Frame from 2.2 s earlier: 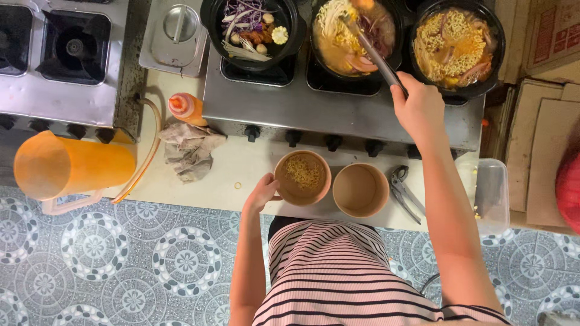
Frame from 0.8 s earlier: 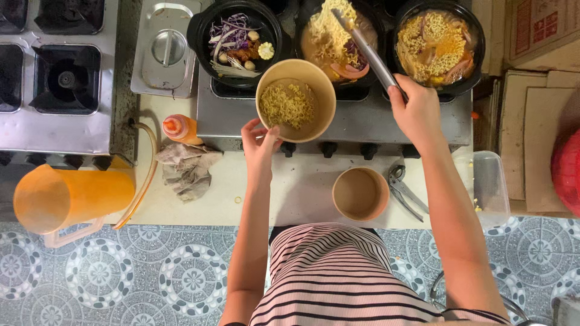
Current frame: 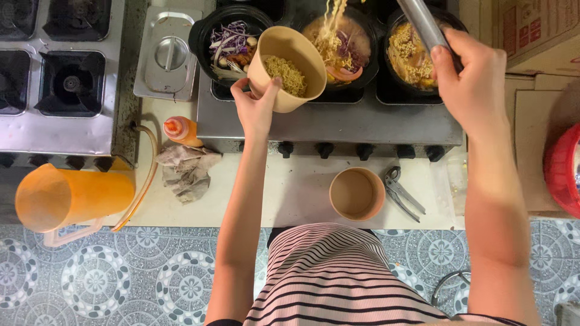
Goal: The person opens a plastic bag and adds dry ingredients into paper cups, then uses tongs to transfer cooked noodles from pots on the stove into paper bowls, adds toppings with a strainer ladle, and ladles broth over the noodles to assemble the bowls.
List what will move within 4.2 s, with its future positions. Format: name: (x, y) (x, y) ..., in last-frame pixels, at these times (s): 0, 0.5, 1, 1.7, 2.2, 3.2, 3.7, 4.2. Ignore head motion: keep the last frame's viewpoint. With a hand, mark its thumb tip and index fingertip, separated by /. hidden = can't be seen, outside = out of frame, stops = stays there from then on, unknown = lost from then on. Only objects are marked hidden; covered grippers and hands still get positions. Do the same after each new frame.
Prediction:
brown paper bowl with noodles: (288, 69) (294, 58) (331, 43) (293, 60) (277, 64) (272, 73) (285, 67) (293, 57)
long metal tongs: (424, 25) (460, 16) (402, 63) (433, 19) (366, 61) (369, 65) (411, 43) (467, 22)
left hand: (277, 80)/(249, 80) (286, 64)/(252, 65) (310, 59)/(289, 64) (281, 84)/(260, 85) (264, 93)/(246, 93) (261, 100)/(241, 100) (276, 88)/(247, 86) (287, 74)/(253, 74)
right hand: (439, 48)/(435, 45) (467, 29)/(465, 41) (433, 83)/(434, 57) (463, 41)/(468, 20) (381, 80)/(388, 72) (394, 92)/(395, 89) (434, 72)/(430, 75) (480, 41)/(473, 54)

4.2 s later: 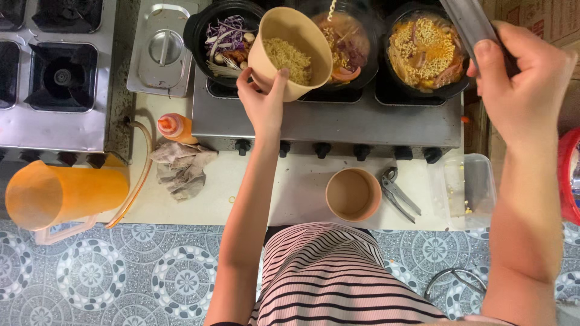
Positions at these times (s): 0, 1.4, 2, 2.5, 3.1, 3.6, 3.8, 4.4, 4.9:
brown paper bowl with noodles: (290, 53) (269, 88) (275, 93) (282, 91) (280, 87) (275, 95) (275, 95) (281, 97) (283, 97)
long metal tongs: (469, 23) (366, 58) (355, 61) (377, 60) (408, 44) (369, 68) (369, 61) (360, 64) (366, 72)
left hand: (284, 71)/(248, 69) (256, 118)/(239, 115) (261, 122)/(245, 117) (266, 119)/(249, 114) (266, 115)/(247, 111) (261, 124)/(244, 120) (261, 125)/(245, 121) (267, 125)/(250, 121) (268, 124)/(251, 120)
right hand: (482, 43)/(475, 56) (388, 73)/(394, 55) (377, 81)/(380, 73) (401, 85)/(404, 78) (434, 74)/(434, 80) (388, 86)/(398, 74) (391, 80)/(406, 71) (377, 84)/(388, 86) (385, 100)/(383, 110)

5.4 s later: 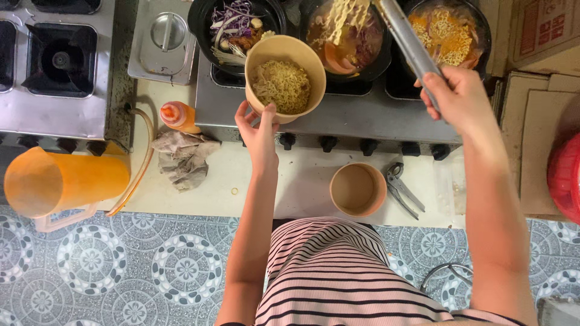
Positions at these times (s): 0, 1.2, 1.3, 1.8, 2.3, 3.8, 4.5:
brown paper bowl with noodles: (285, 78) (326, 40) (328, 47) (341, 89) (335, 100) (308, 104) (315, 103)
long metal tongs: (410, 43) (413, 66) (415, 73) (448, 70) (467, 50) (379, 129) (404, 121)
left hand: (270, 105)/(248, 101) (303, 69)/(279, 62) (305, 78)/(283, 68) (312, 111)/(298, 101) (305, 124)/(298, 110) (285, 131)/(272, 116) (291, 129)/(279, 115)
right hand: (427, 76)/(419, 88) (452, 96)/(442, 108) (448, 100)/(442, 112) (494, 87)/(500, 73) (501, 65)/(509, 57) (421, 142)/(421, 127) (454, 149)/(456, 131)

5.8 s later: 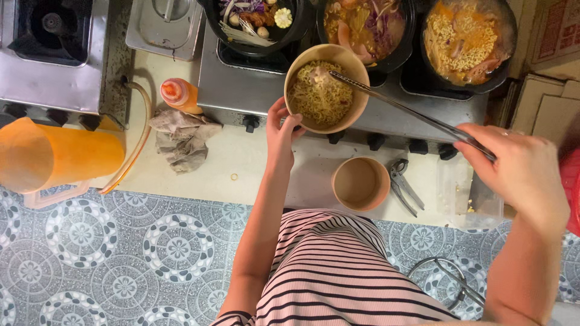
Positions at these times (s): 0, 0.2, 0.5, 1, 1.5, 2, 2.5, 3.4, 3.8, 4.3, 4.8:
brown paper bowl with noodles: (326, 89) (324, 89) (329, 92) (322, 94) (317, 97) (319, 98) (319, 97) (320, 99) (320, 100) (321, 98) (319, 81)
long metal tongs: (412, 113) (410, 112) (398, 105) (426, 70) (410, 43) (378, 45) (375, 44) (376, 37) (374, 46) (402, 51) (460, 47)
left hand: (297, 117)/(287, 98) (297, 116)/(287, 99) (301, 119)/(290, 102) (296, 121)/(285, 105) (291, 124)/(279, 108) (294, 123)/(281, 108) (293, 124)/(281, 107) (294, 125)/(281, 108) (294, 126)/(282, 109) (294, 124)/(282, 107) (293, 107)/(276, 95)
right hand: (457, 144)/(465, 131) (463, 152)/(470, 138) (444, 144)/(452, 132) (454, 111)/(472, 105) (434, 72)/(454, 64) (402, 72)/(422, 71) (402, 66)/(414, 71) (396, 62)/(414, 59) (396, 69)/(400, 80) (425, 80)/(417, 93) (476, 78)/(463, 87)

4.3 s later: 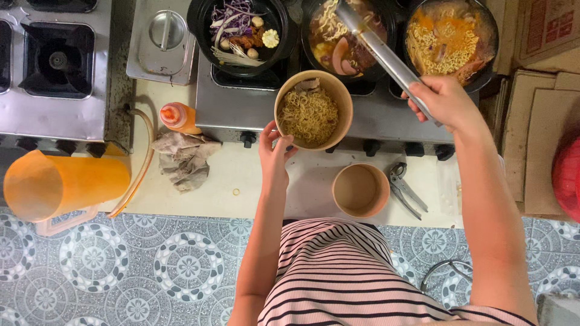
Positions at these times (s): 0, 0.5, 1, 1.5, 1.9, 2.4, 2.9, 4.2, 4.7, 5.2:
brown paper bowl with noodles: (314, 110) (309, 94) (309, 79) (322, 65) (338, 88) (337, 101) (336, 121) (346, 208) (451, 199) (503, 193)
long metal tongs: (388, 60) (442, 52) (516, 39) (498, 63) (398, 100) (424, 115) (459, 119) (437, 230) (490, 217) (505, 219)
left hand: (289, 137)/(277, 121) (286, 121)/(270, 110) (290, 103)/(269, 98) (302, 95)/(277, 88) (308, 120)/(293, 104) (308, 130)/(296, 116) (309, 151)/(295, 134) (329, 244)/(315, 224) (432, 226)/(414, 206) (482, 217)/(461, 194)
right hand: (412, 85)/(407, 98) (460, 80)/(450, 89) (535, 61)/(512, 75) (529, 105)/(506, 113) (444, 127)/(448, 143) (475, 137)/(484, 130) (508, 144)/(511, 130) (433, 243)/(439, 233) (478, 216)/(480, 214) outside

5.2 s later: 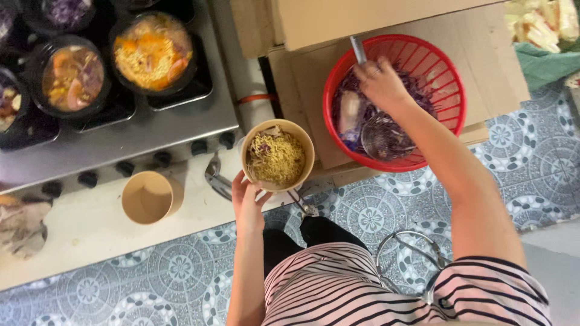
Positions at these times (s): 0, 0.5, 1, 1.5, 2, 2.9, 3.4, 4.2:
brown paper bowl with noodles: (277, 155) (315, 154) (287, 158) (126, 205) (93, 196) (84, 171) (72, 162) (81, 153)
wire strainer ladle: (383, 122) (417, 120) (417, 98) (179, 201) (93, 97) (63, 50) (108, 64) (83, 83)
left hand: (257, 184)/(247, 169) (289, 179)/(282, 164) (262, 187)/(255, 170) (107, 242)/(106, 226) (78, 231)/(79, 219) (65, 203)/(66, 192) (52, 194)/(54, 184) (60, 185)/(64, 175)
right hand: (366, 87)/(364, 78) (433, 102)/(434, 94) (444, 124)/(446, 132) (195, 229)/(191, 218) (165, 154)/(162, 140) (138, 63)/(130, 50) (160, 78)/(170, 85) (136, 111)/(142, 118)

